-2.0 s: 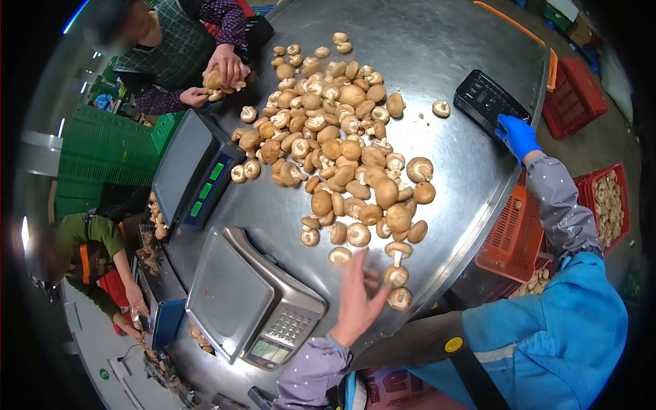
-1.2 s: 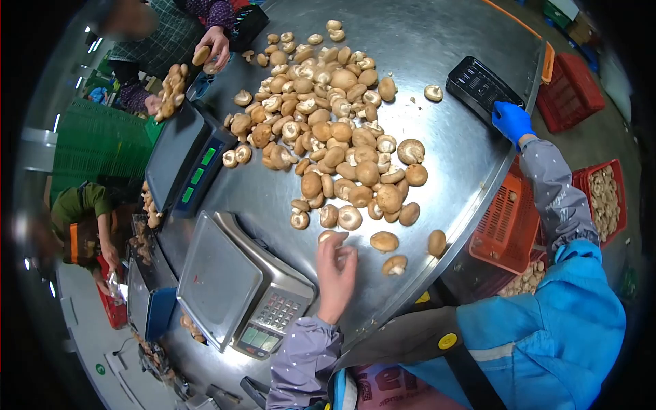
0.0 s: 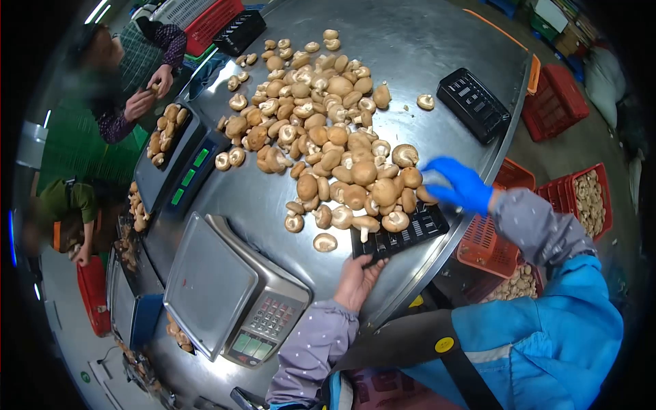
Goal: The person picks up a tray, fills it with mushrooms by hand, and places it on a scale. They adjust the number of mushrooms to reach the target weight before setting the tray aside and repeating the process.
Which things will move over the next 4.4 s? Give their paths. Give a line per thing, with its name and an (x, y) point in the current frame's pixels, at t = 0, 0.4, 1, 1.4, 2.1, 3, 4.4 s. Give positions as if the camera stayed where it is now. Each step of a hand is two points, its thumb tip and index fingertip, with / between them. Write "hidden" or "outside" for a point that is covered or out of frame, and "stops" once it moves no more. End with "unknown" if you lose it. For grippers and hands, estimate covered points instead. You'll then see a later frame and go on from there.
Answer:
black plastic tray: (400, 232) (395, 205) (383, 246) (352, 267) (221, 289) (207, 299) (207, 299)
brown mushroom: hidden hidden hidden hidden (265, 231) (303, 226) (199, 312)
left hand: (371, 258)/(375, 252) (362, 216)/(359, 204) (363, 286)/(354, 260) (340, 303)/(328, 275) (218, 332)/(198, 311) (200, 355)/(193, 344) (198, 343)/(192, 332)
right hand: (430, 194)/(426, 173) (371, 164)/(366, 144) (397, 187)/(389, 170) (345, 277)/(319, 257) (261, 226)/(260, 216) (302, 227)/(294, 207) (205, 311)/(192, 300)

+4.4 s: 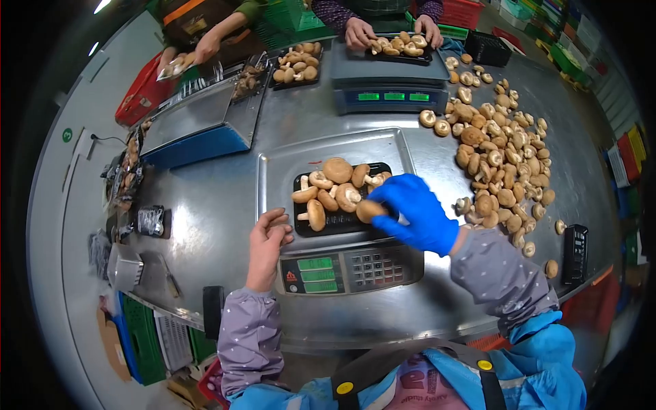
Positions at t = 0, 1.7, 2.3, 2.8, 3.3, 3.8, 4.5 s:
black plastic tray: (343, 199) (221, 190) (222, 199) stops
left hand: (282, 227)/(282, 211) (204, 222)/(195, 208) (213, 238)/(205, 226) (201, 228)/(194, 222) (196, 191)/(192, 186) (213, 181)/(204, 174) (217, 208)/(208, 191)
right hand: (381, 216)/(380, 194) (405, 196)/(402, 172) (516, 233)/(517, 224) (562, 261)/(571, 251) (569, 276)/(572, 271) (573, 289)/(574, 285) (565, 270)/(569, 266)

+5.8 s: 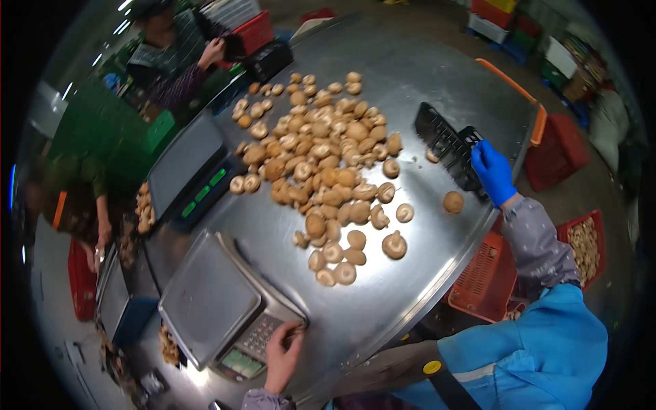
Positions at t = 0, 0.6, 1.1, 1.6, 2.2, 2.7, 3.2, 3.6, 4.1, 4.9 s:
black plastic tray: (447, 146) (336, 267) (352, 215) (339, 252) (300, 276) (207, 311) stops
white-stemmed mushroom: hidden hidden hidden (361, 240) (353, 223) (308, 262) (305, 274) (315, 280) hidden hidden
large brown mushroom: hidden hidden hidden (311, 262) (257, 297) (184, 321) (183, 325) (183, 325) (181, 325) (196, 317)
left hand: (300, 338)/(298, 324) (316, 292)/(321, 289) (327, 229)/(326, 221) (331, 288)/(324, 269) (283, 322)/(275, 298) (203, 342)/(189, 324) (187, 353)/(180, 341) (179, 339)/(167, 326) (188, 331)/(172, 320) (208, 340)/(202, 330)
right hand: (470, 157)/(473, 159) (354, 274)/(355, 262) (332, 182)/(330, 168) (361, 243)/(354, 222) (361, 212)/(350, 207) (307, 250)/(302, 248) (301, 264)/(300, 263) (313, 273)/(312, 269) (318, 264)/(313, 252) (218, 294)/(213, 266)

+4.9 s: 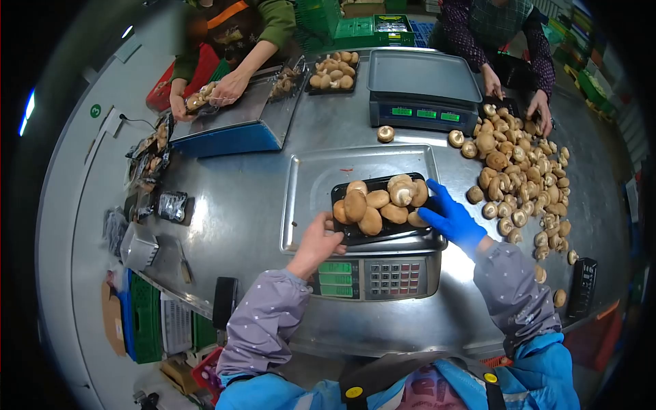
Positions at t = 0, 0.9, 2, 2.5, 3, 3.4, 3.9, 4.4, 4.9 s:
black plastic tray: (381, 209) (245, 116) (262, 99) (262, 99) (262, 99) (262, 99) hidden hidden hidden
black plastic tray: hidden hidden (584, 285) (593, 283) (492, 323) (493, 309) (492, 300) stops
large brown mushroom: (355, 205) (228, 121) hidden hidden hidden hidden hidden hidden hidden
left hand: (340, 235)/(337, 219) (233, 141)/(232, 133) (431, 210)/(426, 197) (505, 270)/(497, 259) (472, 321)/(474, 320) (473, 310)/(474, 309) (473, 303)/(473, 301) stops
right hand: (424, 211)/(431, 182) (489, 223)/(484, 218) (576, 293)/(579, 292) (590, 283)/(593, 282) (554, 304)/(567, 281) (542, 279)/(545, 259) (539, 261)/(538, 250) (540, 246)/(542, 238) (535, 227)/(540, 216)

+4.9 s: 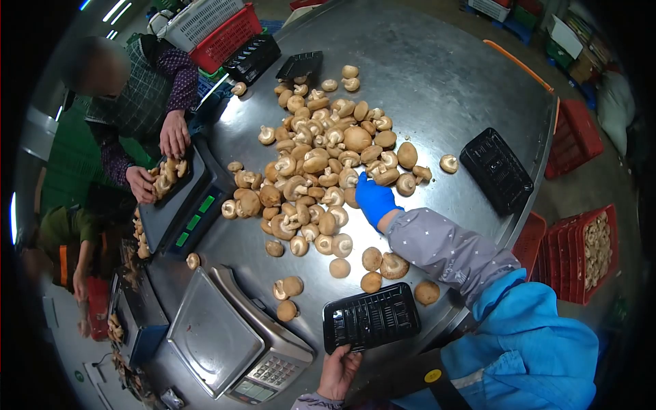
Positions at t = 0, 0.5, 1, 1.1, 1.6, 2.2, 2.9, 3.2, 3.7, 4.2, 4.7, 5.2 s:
black plastic tray: (371, 318) (371, 327) (367, 341) (365, 336) (339, 229) (348, 239) (345, 315) (331, 324) (273, 349) (218, 344) stops
round brown mushroom: hidden hidden hidden hidden hidden (336, 229) (335, 339) (301, 328) (229, 395) (295, 313) (310, 313) (308, 321)
left hand: (346, 346)/(347, 343) (349, 356)/(349, 353) (349, 368)/(352, 364) (347, 362)/(347, 358) (319, 255)/(324, 248) (331, 257)/(329, 248) (342, 345)/(338, 326) (322, 359)/(317, 340) (271, 376)/(264, 357) (215, 374)/(206, 359) (209, 389)/(199, 377) (210, 393)/(201, 381)
right hand: (367, 195)/(363, 178) (417, 125)/(411, 116) (408, 303)/(397, 262) (393, 295)/(384, 254) (302, 147)/(301, 127) (314, 203)/(309, 179) (351, 337)/(324, 315) (321, 328)/(299, 295) (253, 383)/(223, 365) (313, 310)/(301, 291) (328, 306)/(314, 292) (322, 309)/(307, 294)

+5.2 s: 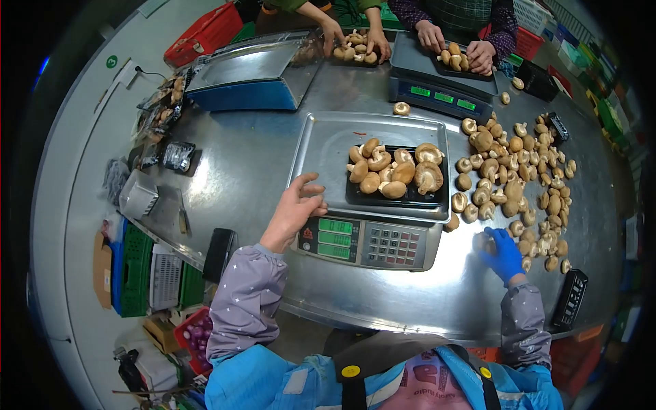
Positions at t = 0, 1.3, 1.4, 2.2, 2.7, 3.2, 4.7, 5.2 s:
black plastic tray: (395, 176) (270, 73) (270, 71) (272, 66) stops
black plastic tray: hidden hidden hidden (573, 298) (573, 299) (498, 280) (484, 238) (479, 257)
round brown mushroom: (486, 244) (480, 228) stops
left hand: (320, 197)/(317, 178) (253, 100)/(250, 89) (256, 96)/(255, 91) (347, 129)/(343, 119) (436, 187)/(432, 173) (484, 291)/(481, 292) (466, 234)/(468, 231) (463, 265)/(462, 250)
right hand: (484, 248)/(487, 230) (482, 194)/(482, 183) (503, 208)/(502, 199) (563, 305)/(565, 306) (565, 305)/(566, 307) (513, 302)/(514, 298) (492, 188)/(482, 180) (499, 259)/(510, 233)

